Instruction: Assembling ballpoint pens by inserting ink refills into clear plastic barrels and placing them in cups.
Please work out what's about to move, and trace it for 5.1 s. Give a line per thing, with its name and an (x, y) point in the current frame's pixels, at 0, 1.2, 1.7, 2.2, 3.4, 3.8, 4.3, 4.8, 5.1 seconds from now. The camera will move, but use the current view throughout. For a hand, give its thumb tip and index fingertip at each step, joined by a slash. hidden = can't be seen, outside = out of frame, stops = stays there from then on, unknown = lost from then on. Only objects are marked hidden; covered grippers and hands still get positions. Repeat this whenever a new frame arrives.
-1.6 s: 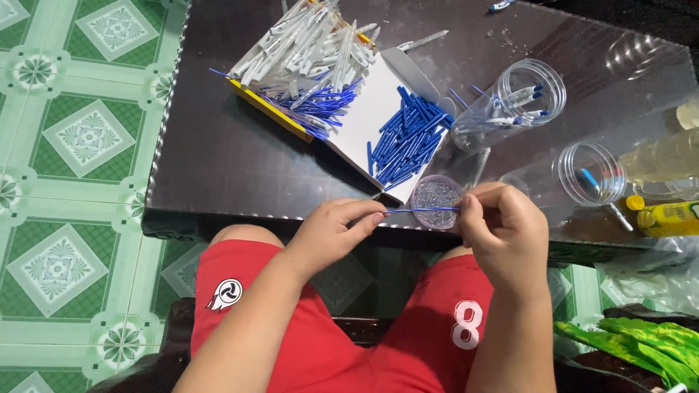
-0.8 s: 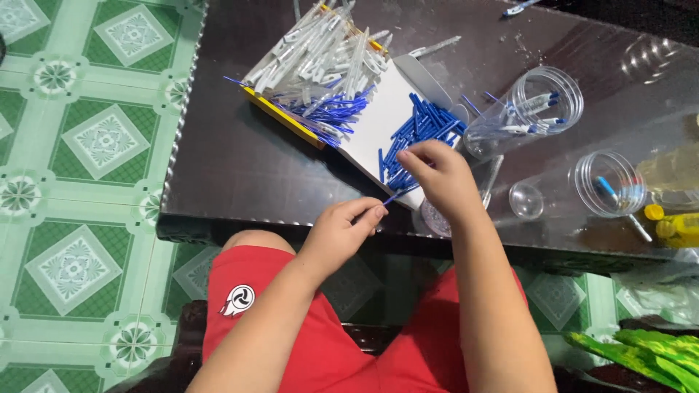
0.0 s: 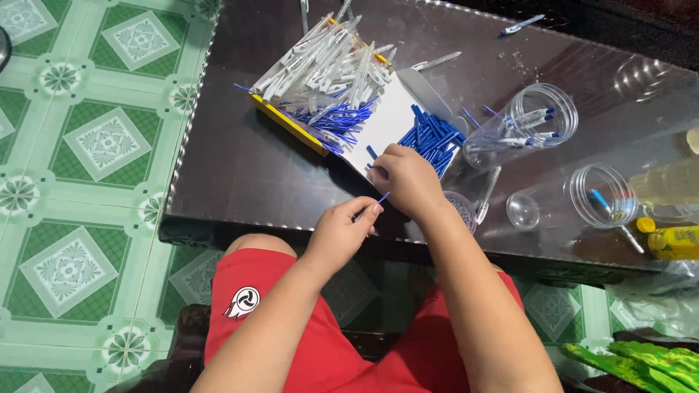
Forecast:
clear pen barrel with white clip: hidden (397, 230) (399, 231) (387, 230) (399, 253) (398, 255) (403, 244) (393, 239) (396, 230)
thin blue ink refill: (382, 199) (413, 223) hidden hidden hidden hidden hidden hidden hidden
dark blue plastic tube: hidden (444, 203) (428, 205) (408, 220) (416, 239) (412, 245) hidden hidden hidden
left hand: (376, 207)/(382, 207) (404, 230)/(411, 229) (404, 230)/(409, 229) (392, 226)/(406, 220) (405, 245)/(407, 245) (401, 248)/(406, 249) (399, 248)/(403, 251) (387, 246)/(390, 241) (388, 236)/(389, 224)
right hand: (376, 172)/(377, 171) (436, 210)/(443, 198) (426, 213)/(439, 182) (426, 221)/(423, 212) (429, 235)/(422, 233) (422, 234)/(410, 222) (418, 235)/(415, 218) (402, 221)/(413, 238) (406, 211)/(415, 234)

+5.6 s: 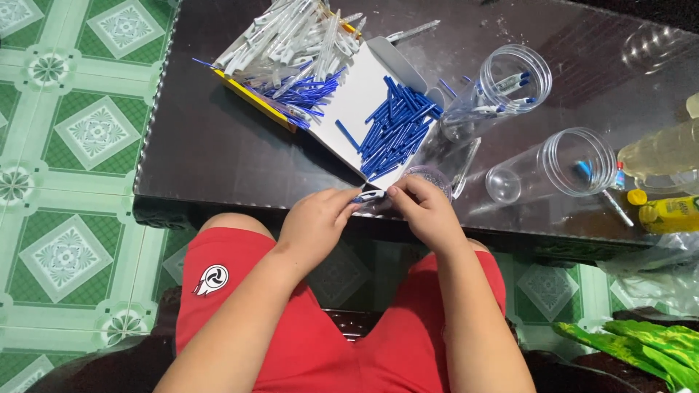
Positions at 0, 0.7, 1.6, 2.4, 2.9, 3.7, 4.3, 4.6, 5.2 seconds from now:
clear pen barrel with white clip: (370, 196) (371, 193) (511, 81) hidden hidden hidden hidden hidden hidden
clear pen barrel with white clip: hidden hidden hidden hidden (300, 72) (362, 198) (381, 201) (383, 207) (378, 201)
left hand: (355, 205)/(360, 191) (357, 202)/(361, 189) (365, 204)/(369, 185) (371, 196)/(369, 207) (376, 188)/(384, 192) (380, 193)/(386, 203) (389, 205)/(392, 193) (386, 215)/(394, 206) (380, 209)/(398, 182)
right hand: (386, 189)/(385, 196) (390, 177)/(382, 197) (539, 55)/(530, 79) (287, 81)/(281, 66) (331, 71)/(329, 60) (414, 201)/(413, 205) (412, 191)/(416, 188) (407, 188)/(416, 180) (404, 185)/(412, 178)

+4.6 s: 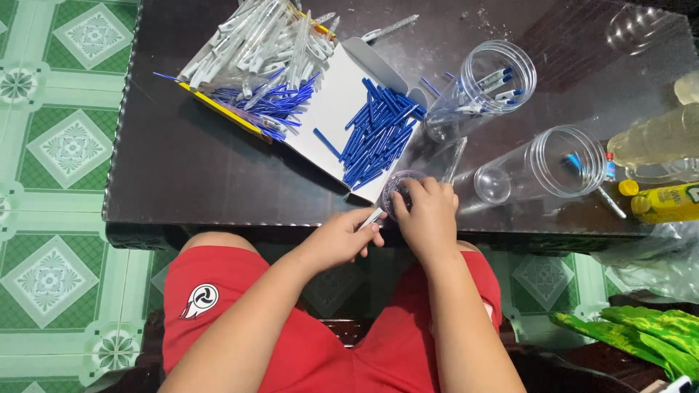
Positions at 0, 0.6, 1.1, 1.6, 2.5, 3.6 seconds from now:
clear pen barrel with white clip: (370, 218) (364, 213) (363, 212) (357, 205) hidden hidden
left hand: (374, 227)/(382, 216) (367, 222)/(385, 192) (367, 221)/(381, 200) (362, 207)/(376, 198) (365, 218)/(371, 221) (346, 206)/(360, 203)
right hand: (395, 195)/(404, 186) (392, 192)/(400, 183) (399, 194)/(401, 183) (404, 194)/(403, 181) (370, 210)/(374, 190) (305, 116)/(306, 114)

